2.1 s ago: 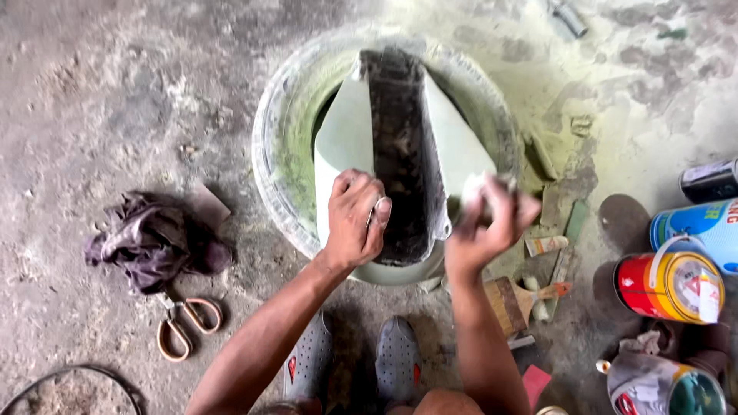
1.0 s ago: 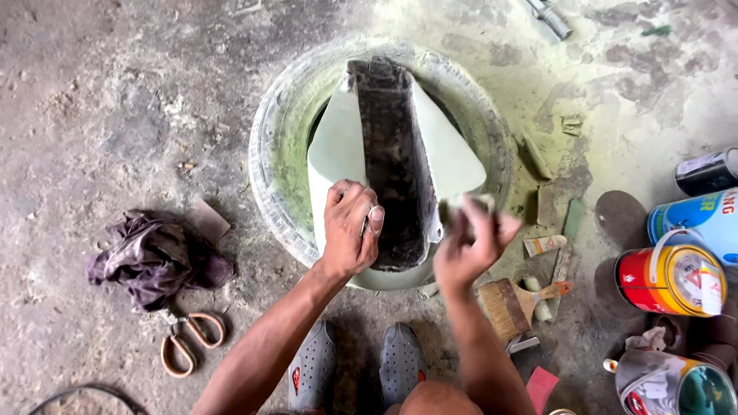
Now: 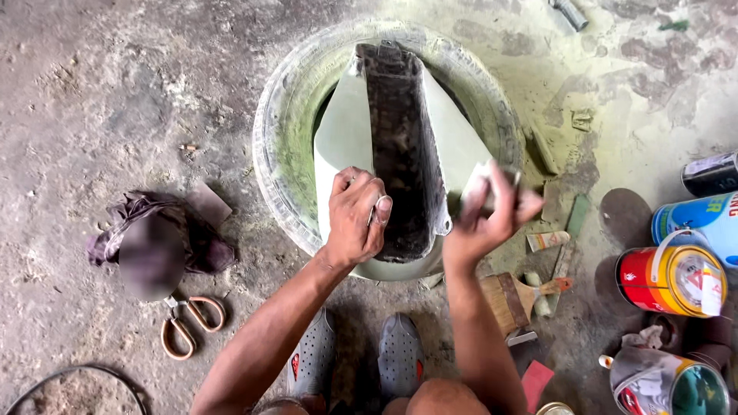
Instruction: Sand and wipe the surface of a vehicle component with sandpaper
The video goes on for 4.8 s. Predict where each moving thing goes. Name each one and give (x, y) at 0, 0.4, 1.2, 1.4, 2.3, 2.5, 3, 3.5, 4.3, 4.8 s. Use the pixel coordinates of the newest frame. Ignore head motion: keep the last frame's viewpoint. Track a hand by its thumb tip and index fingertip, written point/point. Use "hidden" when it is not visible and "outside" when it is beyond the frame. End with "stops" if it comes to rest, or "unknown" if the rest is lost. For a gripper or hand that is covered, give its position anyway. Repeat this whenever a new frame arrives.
pale green motorcycle fuel tank: (398, 159) (394, 157) (399, 159) (400, 159) (418, 166) (422, 165) (429, 166) (432, 175) stops
folded piece of sandpaper: (487, 187) (472, 202) (484, 189) (494, 172) (463, 239) (484, 177) (465, 216) (457, 260) (455, 235) (464, 214)
right hand: (474, 187)/(480, 175) (466, 195)/(474, 181) (471, 191)/(476, 177) (483, 175)/(486, 162) (452, 234)/(453, 227) (462, 187)/(464, 177) (451, 223)/(455, 214) (441, 260)/(445, 245) (438, 233)/(445, 223) (452, 212)/(456, 204)

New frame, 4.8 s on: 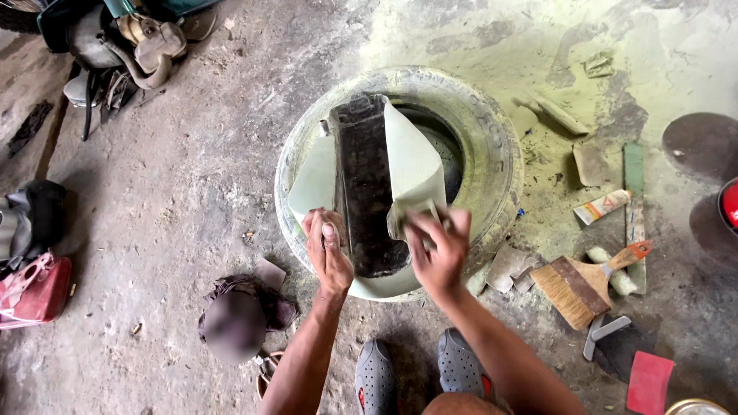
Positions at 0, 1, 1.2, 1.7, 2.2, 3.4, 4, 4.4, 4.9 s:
folded piece of sandpaper: (420, 217) (423, 192) (424, 207) (419, 184) (432, 173) (509, 175) (511, 216) (438, 219) (454, 166)
left hand: (324, 228)/(342, 244) (327, 229)/(345, 244) (327, 229)/(344, 242) (329, 230)/(342, 242) (324, 228)/(340, 240) (356, 202)/(351, 186) (451, 161)/(446, 117) (438, 139)/(444, 106) (358, 231)/(369, 242)
right hand: (408, 218)/(407, 210) (411, 213)/(412, 198) (407, 218)/(411, 207) (398, 197)/(403, 192) (415, 182)/(413, 175) (508, 172)/(529, 161) (511, 216)/(531, 205) (430, 237)/(444, 218) (444, 188)/(451, 173)

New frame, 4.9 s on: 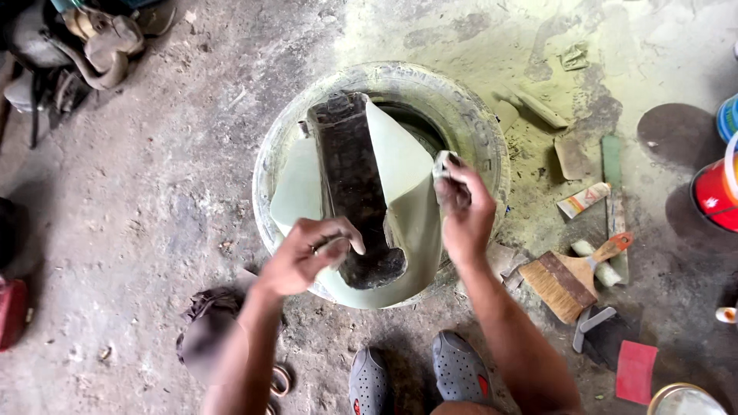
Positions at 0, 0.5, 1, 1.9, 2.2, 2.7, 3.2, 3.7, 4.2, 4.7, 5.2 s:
folded piece of sandpaper: (444, 166) (434, 173) (424, 193) (420, 189) (422, 188) (431, 163) (430, 159) (488, 163) (498, 194) (433, 252) (435, 207)
left hand: (348, 242)/(360, 252) (333, 235)/(346, 254) (330, 234)/(344, 257) (330, 235)/(342, 257) (329, 234)/(341, 256) (330, 235)/(342, 258) (328, 237)/(339, 259) (356, 209)/(359, 189) (421, 134)/(428, 92) (326, 223)/(336, 246) (315, 233)/(330, 258)
right hand: (435, 189)/(441, 174) (425, 182)/(432, 174) (423, 195)/(428, 189) (414, 191)/(424, 182) (418, 187)/(425, 178) (422, 182)/(425, 179) (418, 179)/(421, 172) (483, 160)/(495, 152) (496, 200)/(505, 187) (424, 256)/(430, 241) (416, 218)/(420, 204)

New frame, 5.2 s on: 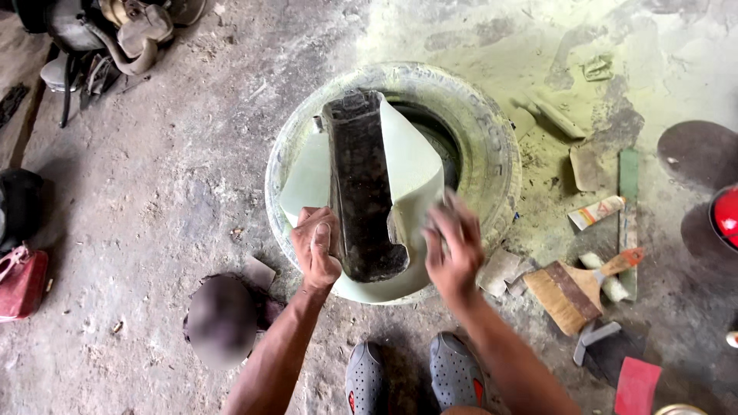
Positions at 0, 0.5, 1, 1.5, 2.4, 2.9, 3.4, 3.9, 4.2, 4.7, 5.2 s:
pale green motorcycle fuel tank: (363, 194) (363, 202) (356, 212) (346, 208) (360, 200) stops
folded piece of sandpaper: (443, 207) (429, 181) (418, 188) (413, 205) (423, 203) (420, 207) (428, 256) (424, 238) (428, 261) (424, 236) (420, 217)
left hand: (324, 225)/(337, 251) (320, 223)/(328, 245) (325, 235)/(335, 252) (327, 243)/(328, 251) (353, 242)/(332, 249) (346, 237)/(329, 252) (353, 241)/(332, 255) (350, 238)/(329, 255) (350, 234)/(328, 250) (352, 240)/(330, 256) (355, 238)/(330, 253)
right hand: (424, 218)/(428, 204) (415, 205)/(418, 190) (413, 210)/(416, 195) (402, 220)/(401, 211) (407, 220)/(412, 209) (406, 231)/(407, 219) (412, 259)/(417, 250) (406, 244)/(411, 236) (412, 261)/(416, 252) (412, 246)/(415, 240) (408, 238)/(412, 228)

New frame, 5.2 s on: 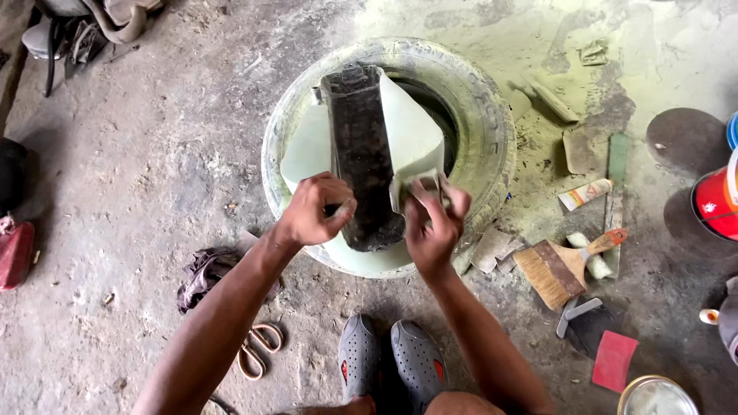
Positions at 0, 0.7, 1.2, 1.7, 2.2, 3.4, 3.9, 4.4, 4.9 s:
pale green motorcycle fuel tank: (363, 167) (369, 167) (369, 165) (365, 168) (353, 170) (361, 168) (378, 171) (386, 166) (386, 165)
folded piece of sandpaper: (423, 187) (426, 188) (425, 166) (427, 179) (434, 227) (422, 168) (436, 183) (446, 212) (449, 240)
right hand: (411, 207)/(415, 197) (412, 201)/(412, 193) (408, 186)/(406, 182) (415, 205)/(415, 197) (426, 248)/(430, 235) (420, 203)/(415, 193) (424, 208)/(415, 202) (432, 238)/(428, 225) (431, 252)/(435, 236)

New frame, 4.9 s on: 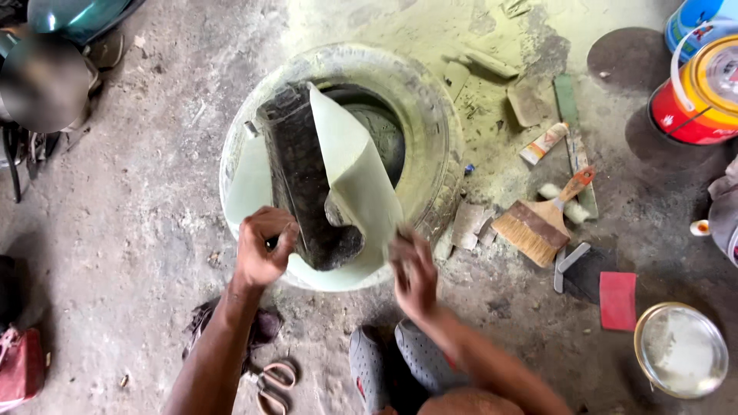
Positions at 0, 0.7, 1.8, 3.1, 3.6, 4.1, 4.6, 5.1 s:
pale green motorcycle fuel tank: (312, 184) (305, 190) (281, 195) stops
folded piece of sandpaper: (401, 236) (396, 200) (387, 242) (393, 207) (388, 231) (383, 205) (383, 198) (376, 167)
left hand: (298, 223)/(281, 254) (298, 222)/(282, 252) (309, 224)/(287, 247) (311, 221)/(290, 245) stops
right hand: (387, 253)/(387, 237) (393, 221)/(394, 209) (378, 233)/(388, 232) (380, 202)/(387, 203) (379, 239)/(387, 232) (373, 214)/(378, 213) (374, 203)/(378, 204) (367, 179)/(367, 179)

